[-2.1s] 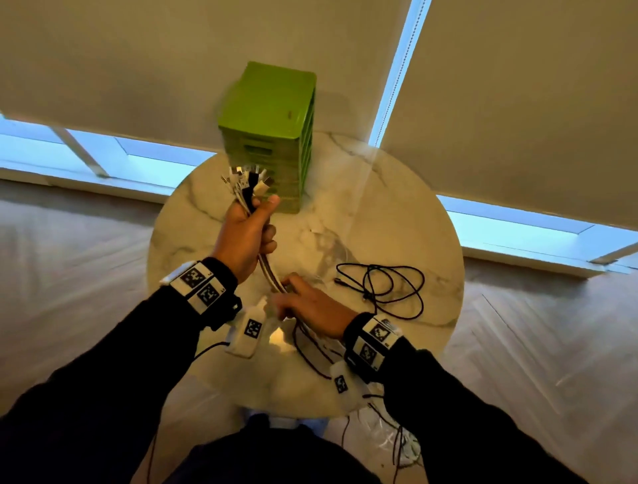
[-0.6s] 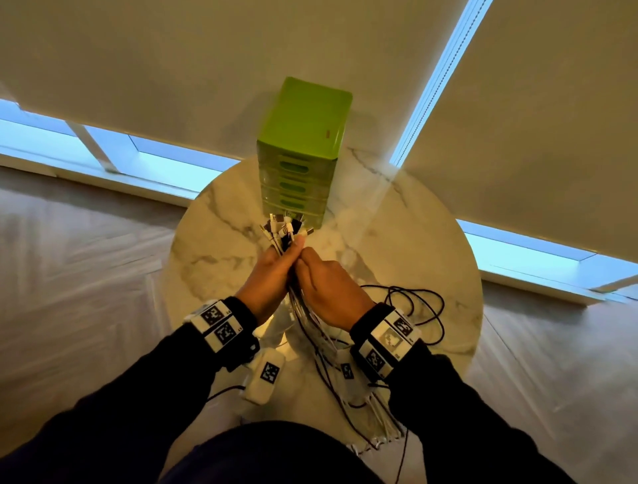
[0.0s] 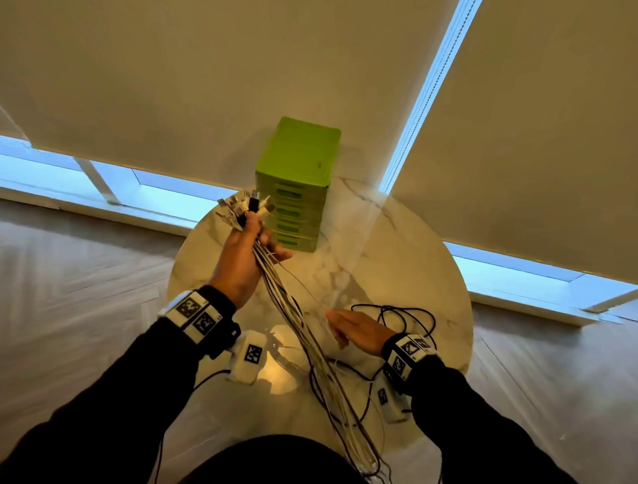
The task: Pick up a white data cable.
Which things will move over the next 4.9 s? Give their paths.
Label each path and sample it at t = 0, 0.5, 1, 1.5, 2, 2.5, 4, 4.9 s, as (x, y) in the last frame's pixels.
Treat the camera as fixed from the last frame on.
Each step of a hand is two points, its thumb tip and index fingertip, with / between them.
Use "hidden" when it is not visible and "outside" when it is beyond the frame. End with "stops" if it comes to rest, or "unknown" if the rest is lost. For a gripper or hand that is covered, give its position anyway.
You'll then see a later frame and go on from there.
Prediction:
bundle of white and black data cables: (283, 299) (287, 309) (283, 300) (276, 303) (345, 313) (426, 344) (528, 416) (583, 452)
white data cable: (313, 297) (320, 235) (294, 277) (323, 277) (374, 258) (499, 322) (567, 422) hidden
left hand: (252, 213)/(277, 217) (274, 225)/(288, 238) (254, 212)/(265, 222) (263, 210)/(271, 205) (366, 237)/(370, 247) (461, 265)/(470, 264) (556, 353)/(577, 384) (624, 456)/outside
right hand: (325, 309)/(337, 336) (324, 245)/(324, 265) (305, 292)/(316, 314) (357, 262)/(369, 285) (373, 250)/(376, 273) (508, 346)/(494, 363) (525, 461)/(551, 451) (632, 420)/(619, 436)

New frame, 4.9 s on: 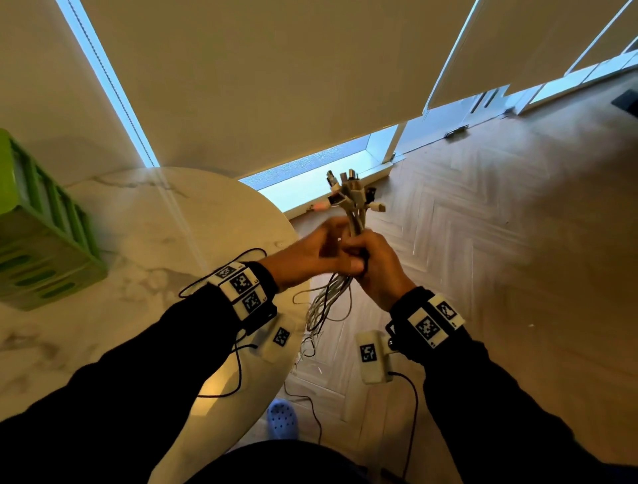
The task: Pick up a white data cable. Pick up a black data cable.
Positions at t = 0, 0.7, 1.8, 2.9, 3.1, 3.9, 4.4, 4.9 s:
bundle of white and black data cables: (341, 279) (388, 272) (242, 247) (144, 352) (143, 356) (130, 334) (122, 351) (88, 343)
black data cable: (224, 267) (224, 267) (224, 267) (229, 264) (227, 265) (173, 268) (165, 274) (176, 284)
left hand: (359, 263)/(363, 230) (371, 299)/(362, 266) (191, 168)/(196, 201) (96, 291)/(101, 312) (98, 300)/(101, 319) (90, 280)/(78, 293) (75, 280)/(84, 291) outside/(13, 296)
right hand: (348, 237)/(349, 252) (402, 217)/(412, 230) (256, 266)/(270, 273) (210, 303)/(206, 287) (205, 299)/(205, 290) (140, 301)/(148, 317) (103, 308)/(110, 320) (128, 326)/(155, 338)

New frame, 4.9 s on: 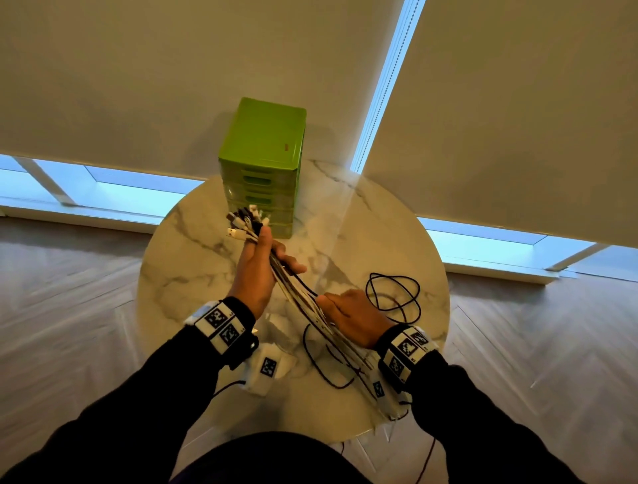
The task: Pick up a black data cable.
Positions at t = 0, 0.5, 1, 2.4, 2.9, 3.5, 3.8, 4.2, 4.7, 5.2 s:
bundle of white and black data cables: (297, 295) (271, 311) (286, 308) (261, 302) (254, 330) (238, 297) (237, 309) (271, 310) (255, 285) (347, 310)
black data cable: (384, 294) (344, 248) (368, 290) (365, 294) (329, 246) (304, 299) (323, 281) (337, 239) (313, 261) (420, 303)
left hand: (265, 228)/(279, 233) (263, 222)/(265, 243) (250, 217)/(263, 237) (228, 213)/(236, 230) (273, 233)/(275, 235) (200, 206)/(208, 208) (231, 214)/(234, 219) (281, 218)/(285, 245) (232, 199)/(231, 206) (364, 227)/(365, 239)
right hand: (318, 297)/(330, 320) (342, 248)/(347, 269) (289, 278)/(299, 298) (293, 296)/(305, 318) (320, 244)/(323, 262) (304, 302)/(315, 323) (323, 268)/(334, 284) (281, 240)/(276, 250) (351, 286)/(361, 305) (424, 323)/(418, 329)

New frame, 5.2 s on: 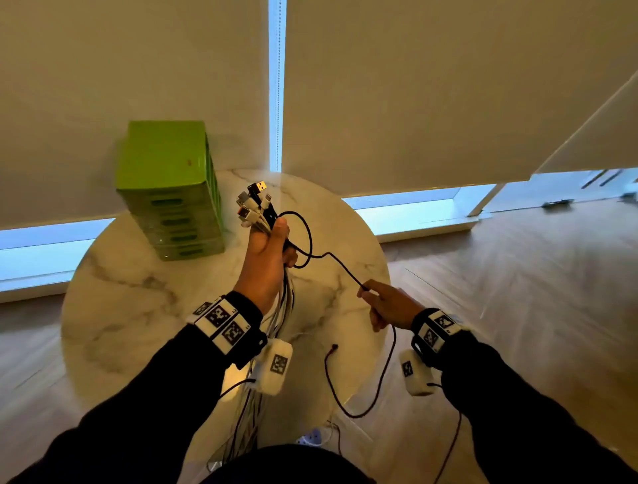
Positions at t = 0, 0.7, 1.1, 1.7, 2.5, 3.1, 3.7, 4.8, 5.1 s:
bundle of white and black data cables: (283, 301) (373, 334) (367, 329) (356, 328) (332, 311) (330, 310) (329, 309) (328, 302) (304, 305)
black data cable: (351, 275) (425, 334) (430, 286) (379, 280) (392, 299) (346, 290) (347, 273) hidden hidden
left hand: (279, 220)/(282, 231) (403, 266)/(398, 272) (397, 255)/(389, 269) (374, 242)/(371, 260) (332, 227)/(332, 244) (336, 230)/(334, 248) (334, 229)/(332, 252) (341, 235)/(349, 235) (317, 309)/(322, 288)
right hand: (363, 292)/(360, 300) (421, 346)/(428, 308) (422, 304)/(414, 308) (360, 312)/(366, 286) (408, 305)/(411, 310) (347, 298)/(343, 285) (334, 317)/(338, 283) (321, 262)/(307, 249) (283, 251)/(289, 260)

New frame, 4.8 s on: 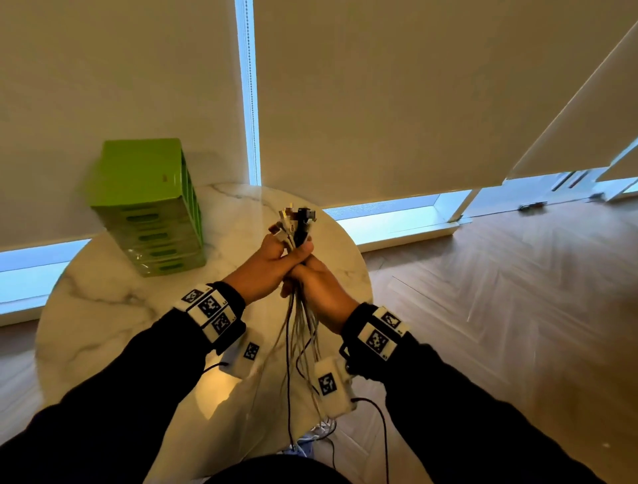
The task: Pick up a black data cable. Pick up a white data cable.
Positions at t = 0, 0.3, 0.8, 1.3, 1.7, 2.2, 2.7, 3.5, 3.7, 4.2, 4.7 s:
bundle of white and black data cables: (299, 304) (273, 307) (98, 328) outside outside (68, 336) (166, 293) (180, 319) (187, 312) (170, 293) (143, 290)
left hand: (308, 239)/(316, 239) (284, 310)/(292, 291) (130, 318)/(121, 338) outside (37, 450)/(40, 451) (95, 372)/(88, 326) (144, 326)/(160, 323) (177, 334)/(159, 315) (185, 325)/(145, 332) (135, 322)/(145, 325) (123, 280)/(146, 269)
right hand: (291, 266)/(276, 255) (250, 256)/(255, 264) (37, 261)/(56, 271) outside outside (11, 264)/(29, 264) (138, 212)/(131, 221) (133, 296)/(141, 317) (141, 297)/(161, 318) (163, 272)/(165, 285) (129, 312)/(135, 286)

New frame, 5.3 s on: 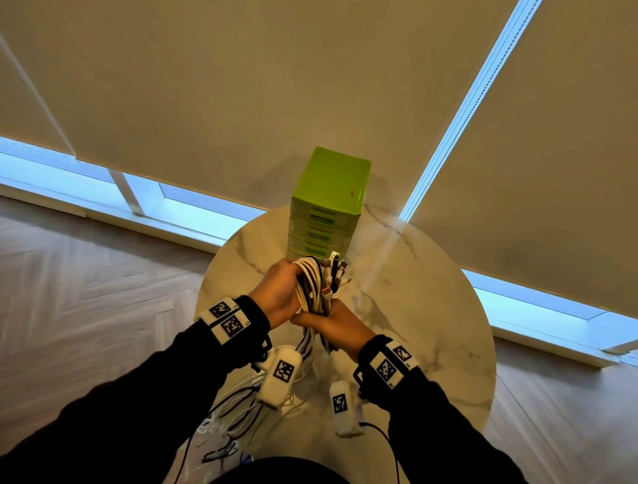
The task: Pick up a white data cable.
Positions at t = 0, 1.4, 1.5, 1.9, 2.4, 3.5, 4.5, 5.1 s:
bundle of white and black data cables: (315, 291) (345, 288) (339, 294) (322, 301) (338, 292) (328, 287) (328, 302) (380, 277)
left hand: (312, 278)/(312, 283) (299, 343)/(292, 339) (299, 336)/(295, 332) (312, 306)/(322, 299) (314, 295)/(322, 284) (318, 262)/(338, 262) (359, 290)/(344, 245) (313, 309)/(310, 309)
right hand: (289, 317)/(295, 318) (333, 275)/(342, 293) (324, 279)/(329, 298) (296, 331)/(301, 327) (321, 313)/(319, 313) (310, 318)/(311, 287) (301, 320)/(298, 314) (347, 279)/(352, 285)

